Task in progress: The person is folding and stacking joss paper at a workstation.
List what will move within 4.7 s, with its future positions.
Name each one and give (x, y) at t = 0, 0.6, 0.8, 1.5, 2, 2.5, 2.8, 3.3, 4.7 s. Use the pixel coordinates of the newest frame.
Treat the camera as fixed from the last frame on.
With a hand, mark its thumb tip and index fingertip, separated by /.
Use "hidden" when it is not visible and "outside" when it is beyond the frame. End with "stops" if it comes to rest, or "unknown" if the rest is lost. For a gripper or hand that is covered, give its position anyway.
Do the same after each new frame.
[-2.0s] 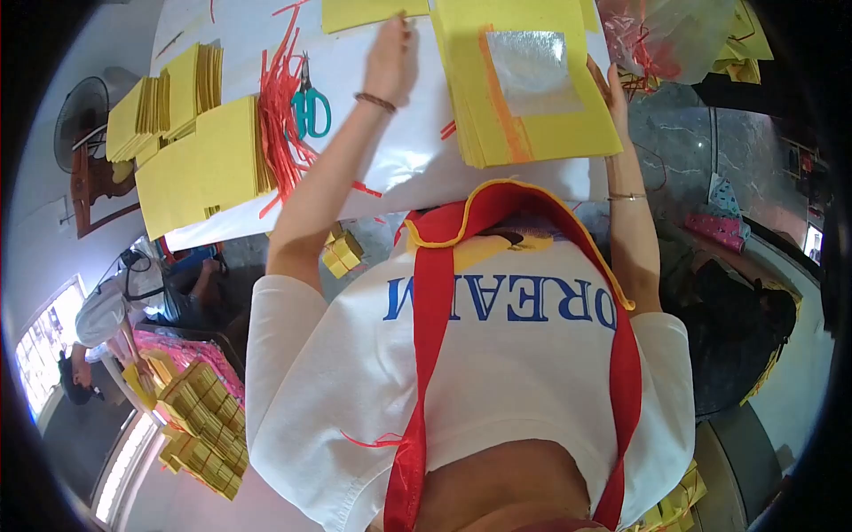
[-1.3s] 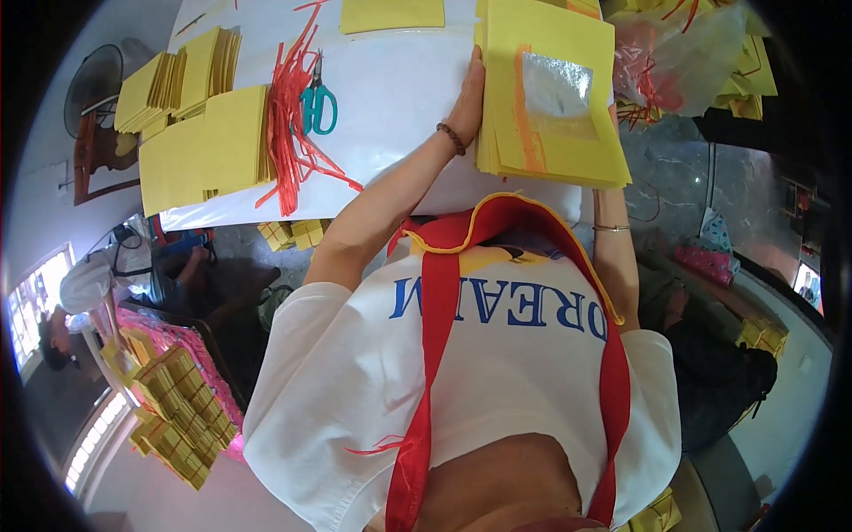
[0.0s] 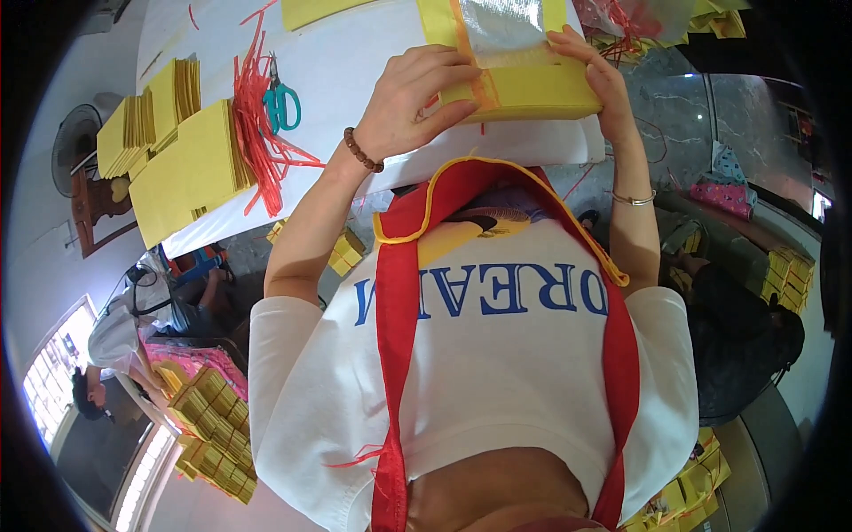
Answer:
left hand: (466, 105)/(475, 73) (497, 143)/(493, 105) (490, 119)/(489, 85) (475, 122)/(476, 103) (494, 127)/(498, 110) (479, 128)/(490, 101) (486, 129)/(490, 96) (486, 110)/(481, 89) (475, 59)/(471, 68)
right hand: (582, 70)/(555, 48) (594, 78)/(559, 76) (594, 60)/(555, 65) outside (517, 10)/outside (586, 0)/outside (552, 76)/(539, 54) (569, 67)/(538, 67) (555, 94)/(542, 36)

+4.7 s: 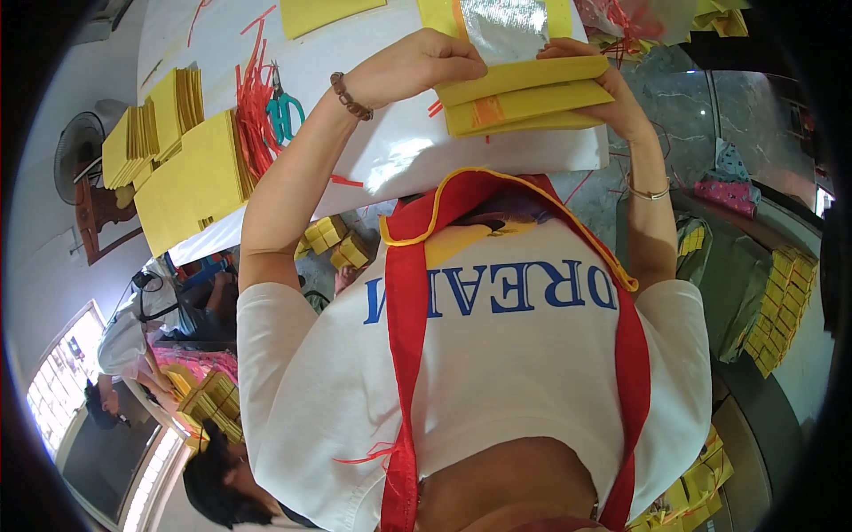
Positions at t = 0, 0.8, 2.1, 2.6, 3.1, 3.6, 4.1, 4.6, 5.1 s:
yellow joss paper sheet: (506, 29) (506, 23) (513, 28) (500, 16) (498, 15) (498, 18) (498, 24) (501, 20) (484, 12)
left hand: (481, 71)/(477, 79) (457, 78)/(470, 42) (460, 81)/(466, 64) (459, 59)/(424, 7) (459, 54)/outside (525, 72)/(547, 29) (527, 78)/(532, 28) (512, 89)/(521, 51) (522, 65)/(527, 35)
right hand: (561, 103)/(548, 44) (572, 70)/(553, 54) (576, 87)/(562, 68) (561, 70)/(556, 47) (556, 64)/(549, 46) (554, 60)/(549, 43) (536, 129)/(533, 68) (543, 136)/(541, 72) (552, 136)/(551, 94)

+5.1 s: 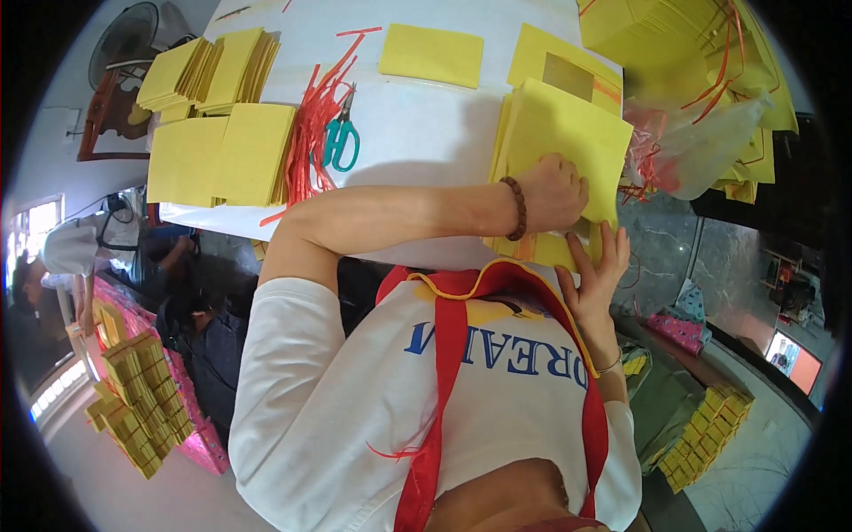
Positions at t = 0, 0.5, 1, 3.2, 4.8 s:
yellow joss paper sheet: (566, 162) (454, 31) (437, 52) (459, 55) (459, 55)
yellow joss paper sheet: hidden (562, 181) (562, 181) (559, 190) (552, 203)
left hand: (562, 204)/(578, 181) (442, 44)/(461, 22) (429, 71)/(450, 51) (513, 225)/(513, 219) (489, 220)/(524, 211)
right hand: (557, 267)/(573, 236) (557, 272)/(571, 242) (555, 272)/(570, 244) (581, 253)/(589, 222) (589, 254)/(585, 237)

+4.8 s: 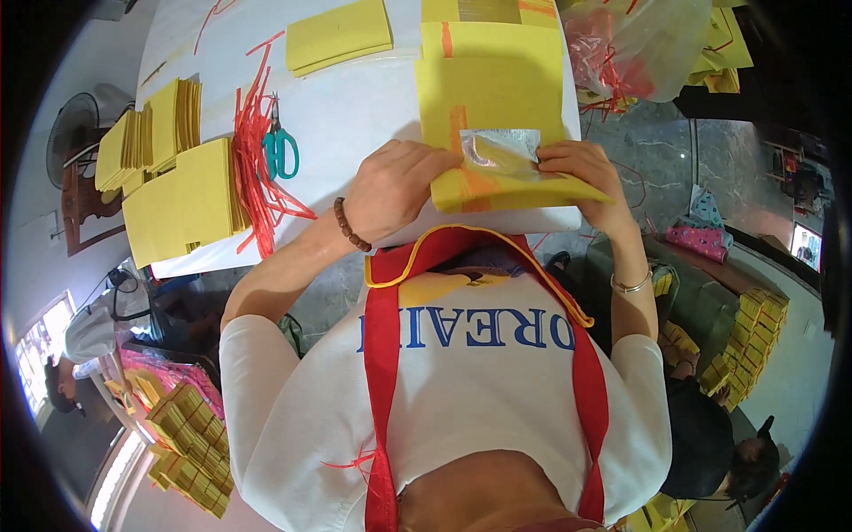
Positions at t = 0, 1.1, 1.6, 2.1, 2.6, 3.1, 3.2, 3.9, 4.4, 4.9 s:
yellow joss paper sheet: (498, 140) (490, 112) (490, 111) (493, 108) (488, 108) (487, 104) (487, 104) outside (341, 28) (339, 30)
left hand: (429, 181)/(460, 159) (439, 111)/(433, 98) (444, 108)/(438, 104) (446, 73)/(427, 32) (513, 145)/(520, 86) (486, 168)/(501, 136) (483, 157)/(494, 136) (321, 0)/outside (336, 53)/(345, 34) (350, 66)/(344, 34)
right hand: (558, 183)/(547, 166) (544, 140)/(547, 112) (540, 131)/(543, 110) (540, 128)/(543, 104) (547, 146)/(569, 105) (521, 192)/(527, 142) (521, 190)/(526, 146) (544, 190)/(542, 171) (542, 187)/(540, 167) (549, 189)/(545, 166)

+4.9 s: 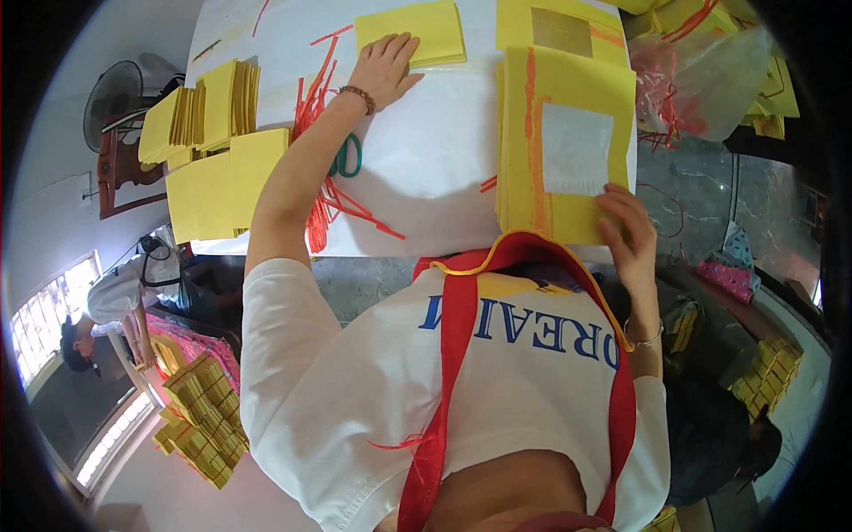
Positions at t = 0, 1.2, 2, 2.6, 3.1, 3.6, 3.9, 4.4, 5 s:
yellow joss paper sheet: (571, 146) (569, 143) (567, 140) (571, 170) (569, 164) (564, 151) (558, 157) stops
left hand: (420, 72)/(415, 38) (543, 202)/(545, 194) (545, 203)/(549, 183) (503, 210)/(545, 196) (519, 181)/(518, 173) (530, 153)/(523, 164) (521, 185)/(525, 174) (520, 178)/(500, 115) (518, 178)/(507, 127)
right hand: (604, 226)/(603, 204) (631, 217)/(621, 185) (612, 200)/(618, 178) (622, 216)/(623, 182) (609, 216)/(608, 193) (605, 190)/(613, 161) stops

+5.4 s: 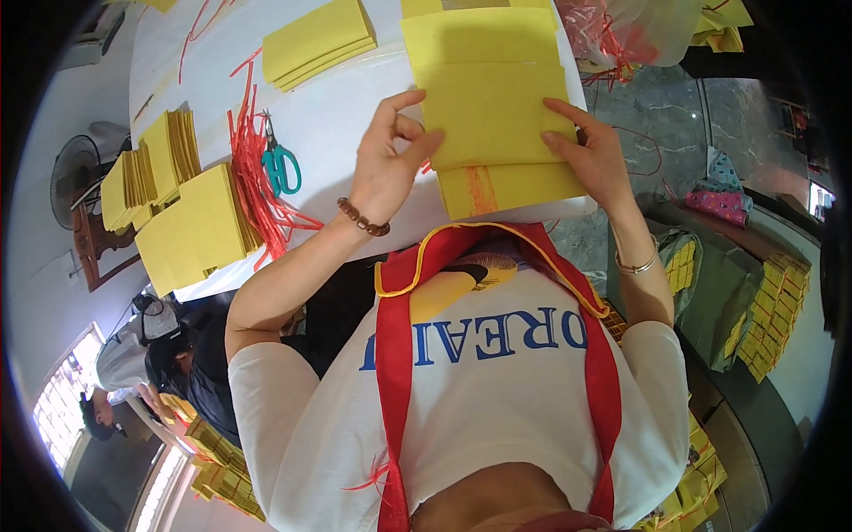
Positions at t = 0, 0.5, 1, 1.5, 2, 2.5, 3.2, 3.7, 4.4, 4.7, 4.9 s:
yellow joss paper sheet: (497, 114) (494, 113) (492, 115) (492, 120) (484, 108) (483, 106) (303, 28) (312, 37) (312, 35) (313, 60) (313, 60)
left hand: (437, 139)/(424, 98) (524, 146)/(542, 104) (515, 151)/(535, 111) (505, 169)/(510, 142) (519, 165)/(529, 135) (515, 150)/(546, 130) (307, 45)/(317, 25) (328, 62)/(332, 42) (324, 56)/(322, 27) (479, 190)/(489, 157) (485, 211)/(498, 180)
right hand: (547, 136)/(546, 105) (546, 139)/(546, 110) (538, 204)/(528, 169) (552, 188)/(543, 160) (617, 148)/(599, 115) (598, 145)/(604, 116) (594, 148)/(588, 125) (595, 147)/(589, 128) (585, 132)/(582, 109) (570, 143)/(562, 118) (576, 142)/(565, 117)

